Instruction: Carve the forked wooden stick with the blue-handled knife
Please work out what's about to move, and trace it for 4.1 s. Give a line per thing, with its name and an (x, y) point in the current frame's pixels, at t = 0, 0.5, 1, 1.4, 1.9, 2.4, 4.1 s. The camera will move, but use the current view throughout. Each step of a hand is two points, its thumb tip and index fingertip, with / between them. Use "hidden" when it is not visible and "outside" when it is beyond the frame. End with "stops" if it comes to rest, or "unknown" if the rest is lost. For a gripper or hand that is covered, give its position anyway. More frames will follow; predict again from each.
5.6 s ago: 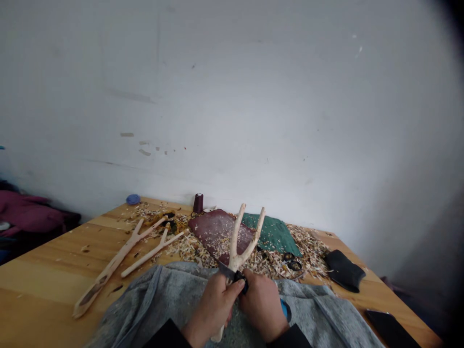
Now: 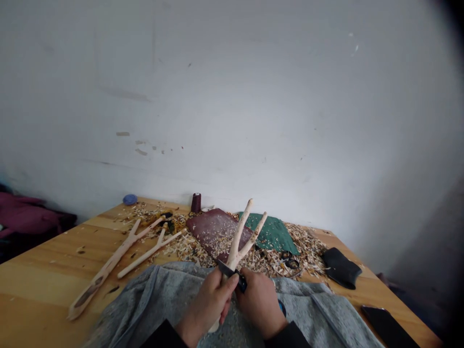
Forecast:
left hand: (240, 272)/(230, 286) (236, 274)/(234, 277) (235, 278)/(238, 276) (233, 278)/(234, 286) (236, 275)/(238, 277) (234, 277)/(232, 292) unknown

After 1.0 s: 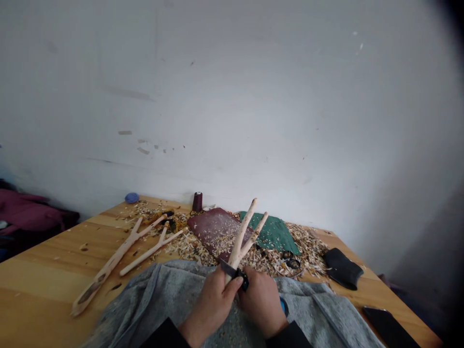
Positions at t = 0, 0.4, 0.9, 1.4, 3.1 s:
left hand: (237, 277)/(239, 275) (234, 277)/(235, 285) (237, 274)/(239, 276) (235, 276)/(234, 291) unknown

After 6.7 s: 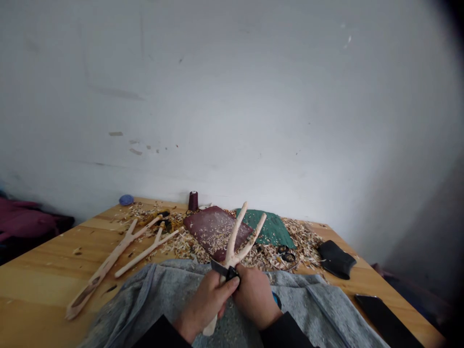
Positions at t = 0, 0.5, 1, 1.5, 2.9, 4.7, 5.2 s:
forked wooden stick: (229, 264) (229, 261) (227, 262) (226, 262) (216, 263) (225, 269) (222, 266)
blue-handled knife: (236, 276) (239, 273) (237, 277) (238, 275) (256, 260) (242, 274) (238, 273)
left hand: (242, 277)/(230, 291) (239, 275)/(232, 283) (241, 280)/(233, 286) (238, 277)/(230, 289) (218, 254)/(223, 261) (226, 286)/(227, 251) (227, 283)/(229, 261)
right hand: (237, 283)/(233, 280) (239, 280)/(236, 278) (239, 284)/(235, 282) (244, 278)/(238, 276) (242, 253)/(246, 269) (231, 271)/(232, 279) (229, 272)/(228, 270)

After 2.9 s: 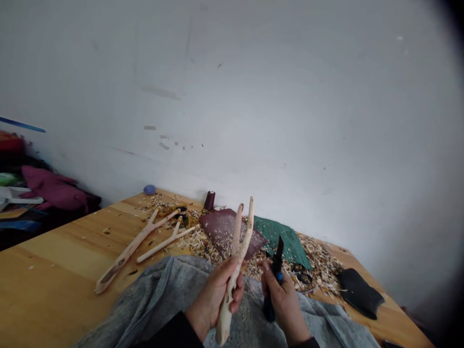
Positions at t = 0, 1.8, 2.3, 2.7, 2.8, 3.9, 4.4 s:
forked wooden stick: (236, 268) (242, 275) (239, 271) (243, 274) (243, 275) (232, 291) (234, 291)
blue-handled knife: (276, 274) (260, 284) (256, 282) (256, 285) (258, 284) (257, 294) (259, 291)
left hand: (241, 259)/(242, 267) (242, 293)/(245, 257) (243, 290)/(246, 268) (249, 292)/(249, 270) (250, 295)/(250, 277) (240, 314)/(233, 309) (241, 306)/(237, 305)
right hand: (263, 262)/(263, 280) (249, 279)/(248, 287) (247, 280)/(245, 277) (252, 288)/(248, 284) (255, 288)/(251, 282) (255, 294)/(250, 291) (249, 290)/(253, 296)

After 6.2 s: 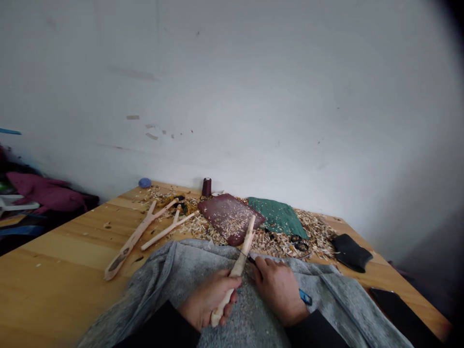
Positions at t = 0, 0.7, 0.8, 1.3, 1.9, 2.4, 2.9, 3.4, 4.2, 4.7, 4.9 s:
blue-handled knife: (260, 268) (257, 274) (257, 271) (257, 273) (263, 264) (262, 264) (262, 265) (264, 264) (254, 279) (254, 278) (265, 263)
left hand: (241, 278)/(239, 284) (241, 275)/(238, 282) (243, 274)/(238, 282) (238, 275)/(239, 279) (239, 276)/(238, 281) (237, 278)/(239, 282) (236, 278)/(238, 282) (239, 277)/(237, 282) (239, 277)/(238, 278) (235, 269)/(235, 274) (240, 265)/(235, 276)

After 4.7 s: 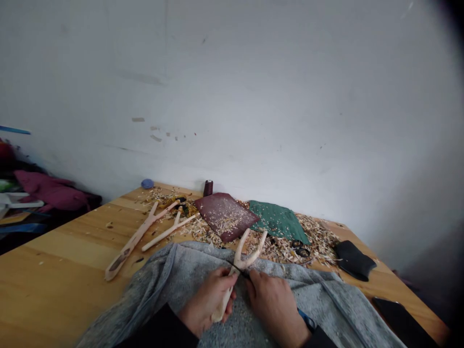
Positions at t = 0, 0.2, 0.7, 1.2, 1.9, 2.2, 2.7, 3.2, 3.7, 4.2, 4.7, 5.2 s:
blue-handled knife: (254, 282) (265, 268) (265, 268) (263, 271) (254, 283) (261, 274) (255, 282) (254, 281) (255, 279) (255, 280) (252, 284) (254, 280)
left hand: (235, 273)/(235, 278) (240, 269)/(235, 280) (243, 281)/(237, 285) unknown
right hand: (254, 278)/(253, 283) (260, 269)/(262, 274) (261, 268)/(264, 274) (259, 272)/(260, 277) (253, 280)/(254, 286) (259, 274)/(259, 279) (256, 276)/(257, 282) (254, 279)/(256, 285) stops

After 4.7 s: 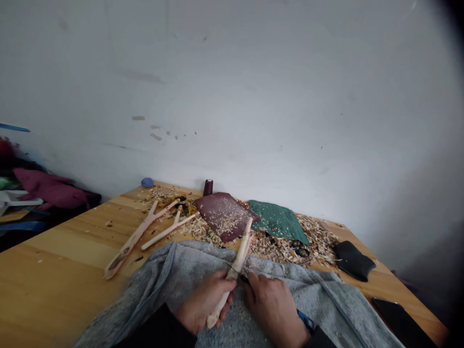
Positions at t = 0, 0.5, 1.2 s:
blue-handled knife: (252, 284) (253, 280) (260, 270)
right hand: (252, 283)/(252, 287) (253, 280)/(254, 286) (258, 273)/(259, 277)

